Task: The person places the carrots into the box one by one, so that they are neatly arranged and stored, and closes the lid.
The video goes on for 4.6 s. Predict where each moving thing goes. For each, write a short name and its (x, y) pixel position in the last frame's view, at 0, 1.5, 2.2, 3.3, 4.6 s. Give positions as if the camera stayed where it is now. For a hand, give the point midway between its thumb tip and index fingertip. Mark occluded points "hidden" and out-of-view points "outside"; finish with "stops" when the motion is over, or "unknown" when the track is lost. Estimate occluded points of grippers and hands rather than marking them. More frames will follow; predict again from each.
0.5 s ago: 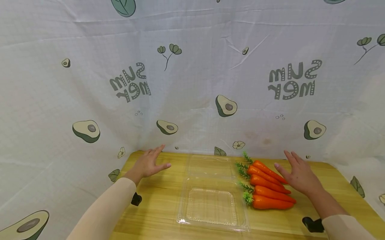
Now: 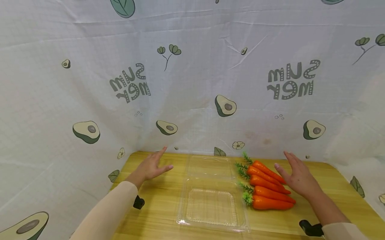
left hand: (176, 157) (183, 159) (185, 167) (197, 176) (197, 176)
right hand: (289, 159) (287, 168) (284, 181) (271, 201) (272, 207)

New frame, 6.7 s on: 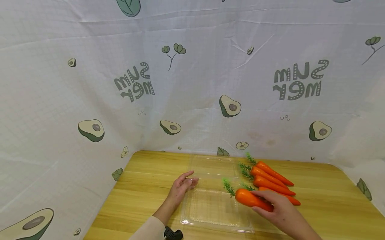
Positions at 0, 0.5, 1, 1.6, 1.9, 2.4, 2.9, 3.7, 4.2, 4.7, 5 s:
orange carrot with green top: (253, 200) (241, 202) (231, 205) (220, 208) (216, 210) (215, 214) (215, 215) stops
right hand: (258, 203) (246, 206) (235, 206) (224, 210) (219, 212) (217, 217) (218, 220) (220, 213) (242, 193) (263, 183) (270, 182)

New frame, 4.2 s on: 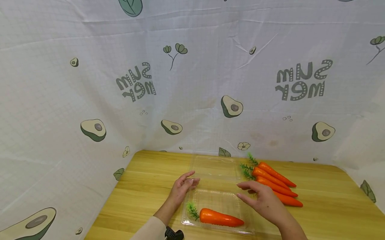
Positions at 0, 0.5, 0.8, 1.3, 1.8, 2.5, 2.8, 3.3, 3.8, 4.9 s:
orange carrot with green top: (281, 198) (281, 198) (281, 198) (281, 198) (281, 198) (275, 197) (275, 198) (276, 198) (278, 197) (267, 187)
right hand: (244, 194) (265, 184) (272, 183) (284, 183) (288, 187) (283, 194) (279, 196) (282, 198) (284, 195) (276, 187)

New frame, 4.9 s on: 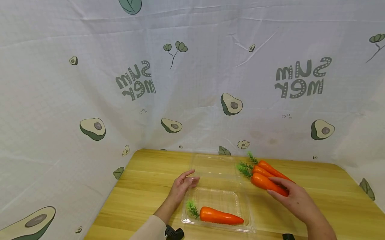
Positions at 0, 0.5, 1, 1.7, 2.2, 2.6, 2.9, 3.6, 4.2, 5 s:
orange carrot with green top: (268, 184) (258, 182) (245, 184) (227, 187) (220, 192) (218, 199) (217, 201) stops
right hand: (275, 185) (265, 186) (254, 188) (236, 190) (230, 196) (226, 204) (224, 206) (226, 207) (226, 209) (233, 196)

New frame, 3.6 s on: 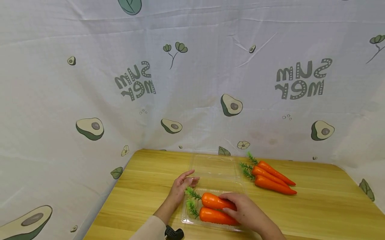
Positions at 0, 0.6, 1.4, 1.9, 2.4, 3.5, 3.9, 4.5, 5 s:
right hand: (227, 208) (228, 210) (234, 197) (256, 183) (264, 177) (276, 179) (276, 181) (275, 186) (276, 186)

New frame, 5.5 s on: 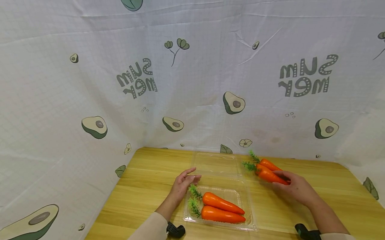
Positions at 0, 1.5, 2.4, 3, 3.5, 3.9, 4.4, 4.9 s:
orange carrot with green top: (274, 178) (254, 172) (241, 176) (228, 182) (224, 187) (221, 189) stops
right hand: (281, 178) (260, 176) (248, 180) (235, 185) (231, 190) (227, 192) stops

